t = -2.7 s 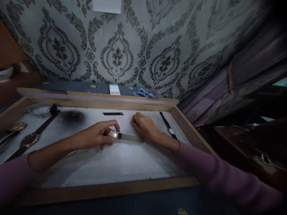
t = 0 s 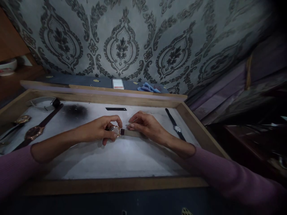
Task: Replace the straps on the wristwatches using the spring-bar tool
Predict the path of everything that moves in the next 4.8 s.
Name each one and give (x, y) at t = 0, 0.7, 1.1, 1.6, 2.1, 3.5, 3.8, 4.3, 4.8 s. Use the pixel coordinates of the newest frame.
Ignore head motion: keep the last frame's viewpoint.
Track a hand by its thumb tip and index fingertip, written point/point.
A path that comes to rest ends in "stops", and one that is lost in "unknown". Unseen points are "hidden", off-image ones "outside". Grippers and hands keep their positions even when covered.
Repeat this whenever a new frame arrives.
right hand: (129, 125)/(130, 125) (135, 125)/(138, 128) (128, 127)/(132, 129) (126, 128)/(130, 132) (125, 127)/(129, 132) (126, 127)/(127, 132) stops

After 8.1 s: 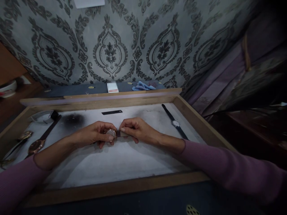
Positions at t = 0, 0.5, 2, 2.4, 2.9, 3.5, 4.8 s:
right hand: (120, 129)/(122, 135) (121, 129)/(122, 134) (119, 131)/(120, 135) (119, 132)/(120, 137) (118, 132)/(121, 138) (118, 131)/(120, 136) (122, 129)/(120, 128)

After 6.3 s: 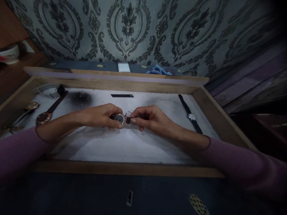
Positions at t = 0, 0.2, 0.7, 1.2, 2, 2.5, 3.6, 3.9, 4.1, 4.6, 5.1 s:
left hand: (125, 128)/(120, 125) (126, 128)/(120, 125) (132, 126)/(122, 126) (130, 125)/(121, 125) stops
right hand: (130, 120)/(130, 123) (129, 120)/(130, 123) (129, 120)/(130, 121) (129, 121)/(130, 122) (128, 121)/(129, 122) (131, 116)/(127, 115) (134, 118)/(129, 121) (134, 119)/(129, 121) (133, 120)/(129, 121) (134, 121)/(129, 125) (132, 118)/(129, 120)

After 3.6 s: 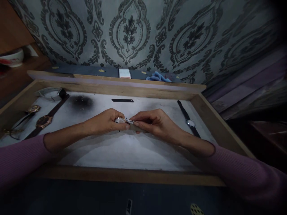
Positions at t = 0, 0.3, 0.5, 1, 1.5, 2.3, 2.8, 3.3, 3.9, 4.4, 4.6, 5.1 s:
thin metal spring-bar tool: (132, 122) (132, 122) (132, 122) (133, 125) (133, 123) (136, 117) (136, 118) (135, 120) (146, 113) (142, 121) stops
left hand: (132, 129)/(121, 130) (130, 129)/(121, 130) (130, 129)/(121, 130) (132, 130)/(122, 131) (132, 129)/(121, 129) (129, 128)/(126, 127) (128, 131)/(126, 128) (131, 126)/(128, 130) (129, 126)/(125, 130) stops
right hand: (134, 124)/(129, 126) (134, 125)/(129, 126) (133, 125)/(129, 127) (135, 127)/(129, 130) (133, 124)/(130, 125) (135, 121)/(139, 116) (136, 121)/(139, 118) (134, 123)/(137, 120) (144, 114)/(144, 117) (127, 102)/(126, 100) stops

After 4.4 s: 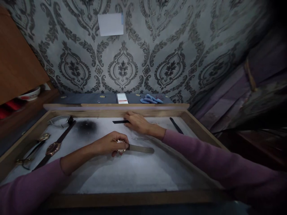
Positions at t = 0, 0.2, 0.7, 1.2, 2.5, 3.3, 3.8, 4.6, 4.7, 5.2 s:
black utility knife blade: (122, 122) (122, 123) (123, 124) (135, 125) (136, 137) (135, 140) (134, 141) (133, 142) stops
right hand: (126, 123)/(125, 121) (127, 124)/(126, 124) (127, 125)/(125, 123) (135, 126)/(137, 125) (136, 140)/(137, 145) (136, 141)/(136, 147) (135, 143)/(133, 147) (135, 144)/(131, 147) stops

